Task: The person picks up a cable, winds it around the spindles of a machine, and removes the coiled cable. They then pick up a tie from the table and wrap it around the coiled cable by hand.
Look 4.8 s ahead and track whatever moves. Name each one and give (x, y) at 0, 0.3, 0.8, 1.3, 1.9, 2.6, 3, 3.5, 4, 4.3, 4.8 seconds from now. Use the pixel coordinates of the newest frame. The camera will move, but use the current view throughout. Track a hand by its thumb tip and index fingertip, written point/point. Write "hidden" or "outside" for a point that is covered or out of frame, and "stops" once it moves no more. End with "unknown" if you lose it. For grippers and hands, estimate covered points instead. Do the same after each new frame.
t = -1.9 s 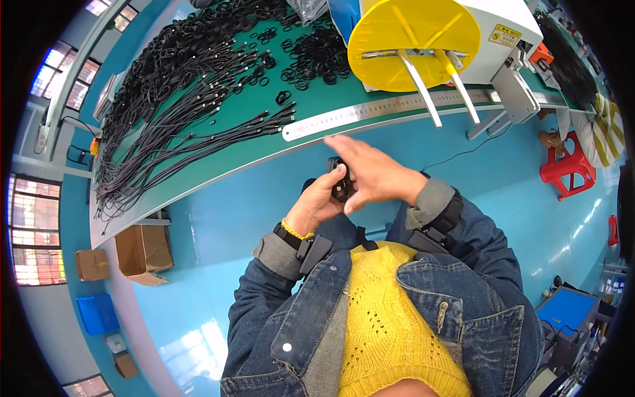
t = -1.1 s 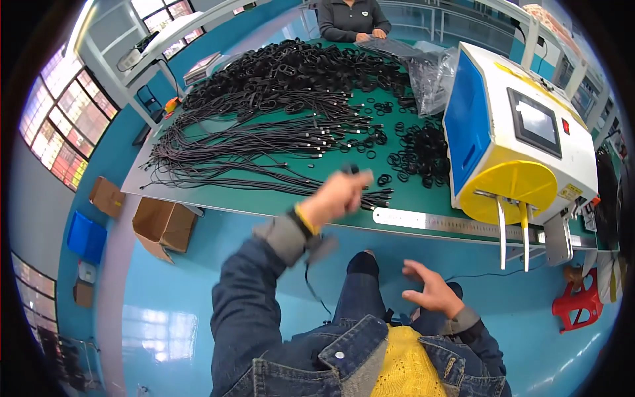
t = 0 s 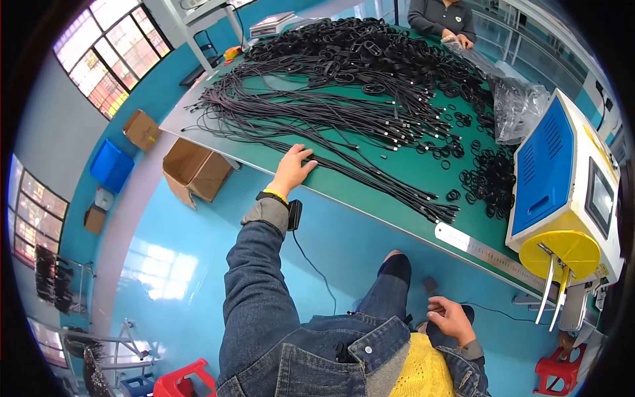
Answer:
black cable: hidden hidden hidden (325, 170) (379, 232) (491, 338) (551, 287) (546, 257) (546, 261) (548, 268) (540, 283)
left hand: (311, 160)/(308, 148) (322, 173)/(320, 164) (341, 178)/(337, 167) (346, 176)/(343, 170) (378, 229)/(379, 226) (482, 334)/(490, 328) (546, 290)/(551, 284) (542, 262)/(547, 258) (539, 262)/(544, 257) (535, 271)/(545, 262) (522, 285)/(528, 274)

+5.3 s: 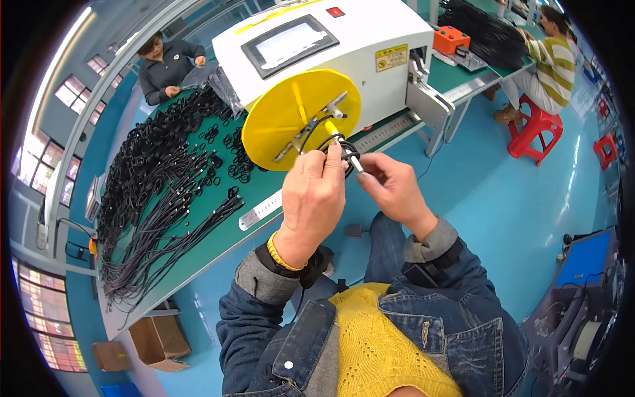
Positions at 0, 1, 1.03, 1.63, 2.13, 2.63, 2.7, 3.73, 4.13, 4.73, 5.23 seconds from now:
black cable: (343, 154) (326, 159) (327, 160) (339, 154) (334, 161) (331, 154) (342, 158) (346, 155) (362, 225) (311, 257) (315, 265)
left hand: (338, 163)/(337, 145) (310, 186)/(309, 174) (311, 188)/(312, 177) (342, 172)/(342, 163) (321, 172)/(326, 162) (340, 159)/(315, 122) (348, 165)/(323, 125) (338, 169)/(326, 166) (356, 241)/(346, 239) (316, 249)/(324, 254) (323, 265)/(331, 270)
right hand: (361, 168)/(359, 168) (316, 198)/(314, 205) (317, 196)/(314, 203) (332, 185)/(329, 194) (356, 166)/(347, 174) (369, 163)/(344, 132) (366, 164)/(343, 134) (343, 169)/(343, 142) (359, 229)/(360, 217) (313, 250)/(312, 241) (316, 255)/(313, 249)

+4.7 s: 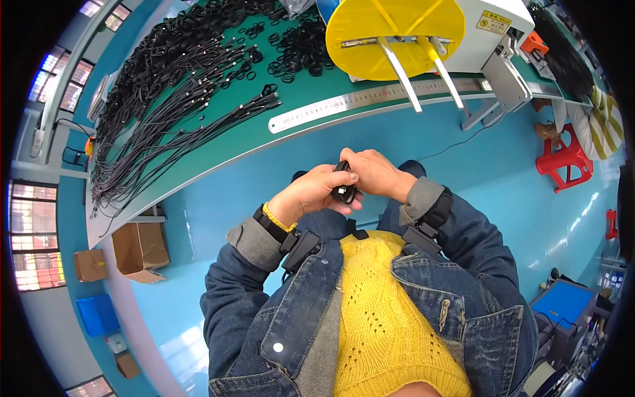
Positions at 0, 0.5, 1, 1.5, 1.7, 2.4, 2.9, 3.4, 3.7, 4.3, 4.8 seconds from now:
black cable: (343, 183) (345, 193) (334, 175) (319, 177) (289, 168) (259, 87) (271, 78) (285, 79) (269, 78) (304, 151) (339, 169)
black elastic loop tie: hidden hidden hidden hidden hidden (290, 80) (315, 74) (320, 84) (330, 96) (329, 149) (332, 154)
left hand: (356, 174)/(360, 183) (355, 195)/(361, 203) (341, 173)/(350, 169) (325, 176)/(333, 171) (297, 163)/(303, 160) (278, 82)/(275, 85) (293, 79)/(285, 77) (295, 83)/(289, 78) (293, 80)/(288, 75) (321, 154)/(321, 150) (343, 189)/(350, 179)
right hand: (346, 176)/(347, 165) (349, 181)/(346, 175) (334, 201)/(327, 151) (323, 195)/(312, 151) (315, 104)/(314, 94) (294, 78)/(293, 79) (312, 77)/(313, 79) (314, 85)/(316, 90) (325, 100)/(327, 106) (336, 150)/(326, 147) (345, 183)/(327, 167)

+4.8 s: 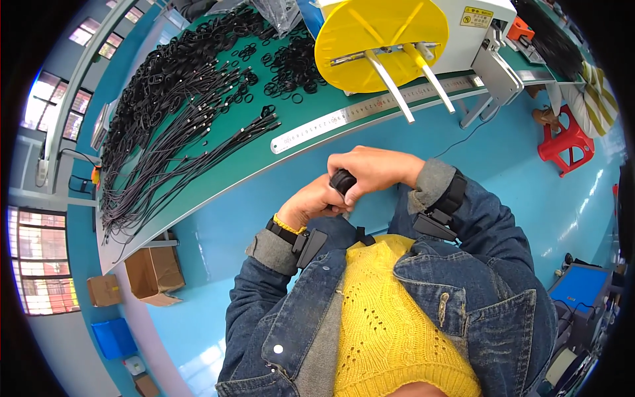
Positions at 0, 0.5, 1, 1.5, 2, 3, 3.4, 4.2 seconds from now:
black cable: (342, 183) (333, 178) (333, 180) (224, 117) (153, 81) hidden hidden hidden
black cable: hidden hidden hidden hidden hidden (173, 178) (246, 202) (420, 146)
left hand: (348, 202)/(355, 191) (337, 190)/(347, 184) (343, 195)/(343, 188) (355, 198)/(348, 199) (143, 109)/(156, 105) (180, 172)/(178, 170) (239, 206)/(240, 201) (416, 160)/(416, 153)
right hand: (350, 196)/(331, 182) (341, 171)/(344, 165) (344, 180)/(346, 167) (328, 185)/(341, 174) (362, 207)/(372, 206) (365, 206)/(369, 208) (362, 176)/(359, 120) (490, 150)/(503, 129)

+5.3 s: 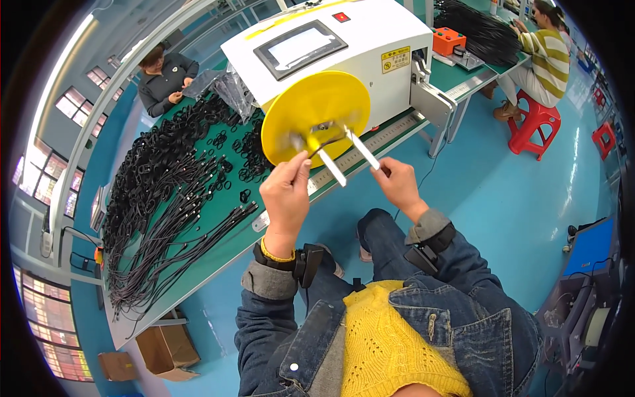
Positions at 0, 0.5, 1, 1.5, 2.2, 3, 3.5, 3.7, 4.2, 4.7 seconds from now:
black cable: (315, 152) (336, 154) (344, 144) (358, 149) (346, 151) (344, 155) (341, 157) (344, 157) (346, 154) (348, 151)
left hand: (307, 162)/(303, 152) (321, 176)/(316, 162) (341, 154)/(337, 134) (359, 152)/(359, 139) (353, 165)/(347, 158) (333, 167)/(330, 160) (325, 173)/(322, 167) (333, 177)/(329, 171) (380, 154)/(359, 109) (352, 164)/(316, 135)
right hand: (374, 169)/(376, 168) (379, 200)/(380, 201) (370, 164)/(372, 165) (356, 164)/(359, 160) (366, 164)/(373, 164) (365, 162)/(371, 162) (356, 177)/(361, 179) (366, 167)/(371, 167) (366, 167)/(354, 143) (352, 165)/(356, 112)

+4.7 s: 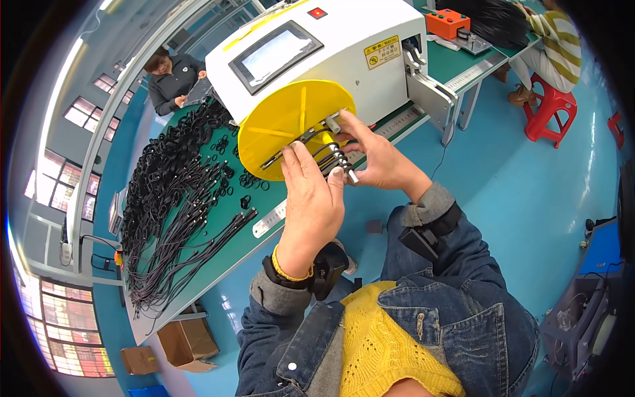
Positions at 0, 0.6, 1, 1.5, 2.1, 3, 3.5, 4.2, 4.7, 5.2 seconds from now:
black cable: (332, 159) (340, 159) (375, 221) (333, 266) (337, 269) (330, 263) (299, 263) (272, 255) (311, 257) (311, 255)
black elastic loop tie: (265, 185) (265, 185) (265, 185) (265, 185) (265, 185) (265, 185) (265, 185) (285, 253) (317, 247) (321, 253)
left hand: (336, 174)/(296, 146) (336, 176)/(323, 174) (365, 229)/(353, 230) (335, 256)/(327, 246) (351, 270)/(347, 270) (340, 271)/(343, 274) (316, 267)/(314, 274) (285, 254)/(286, 253) (326, 262)/(324, 264) (329, 267)/(325, 255)
right hand: (338, 173)/(340, 114) (340, 170)/(344, 146) (368, 221)/(371, 206) (339, 257)/(340, 247) (339, 258)/(337, 248) (332, 256)/(324, 249) (304, 260)/(294, 251) (285, 248)/(290, 254) (323, 253)/(318, 251) (320, 248)/(322, 246)

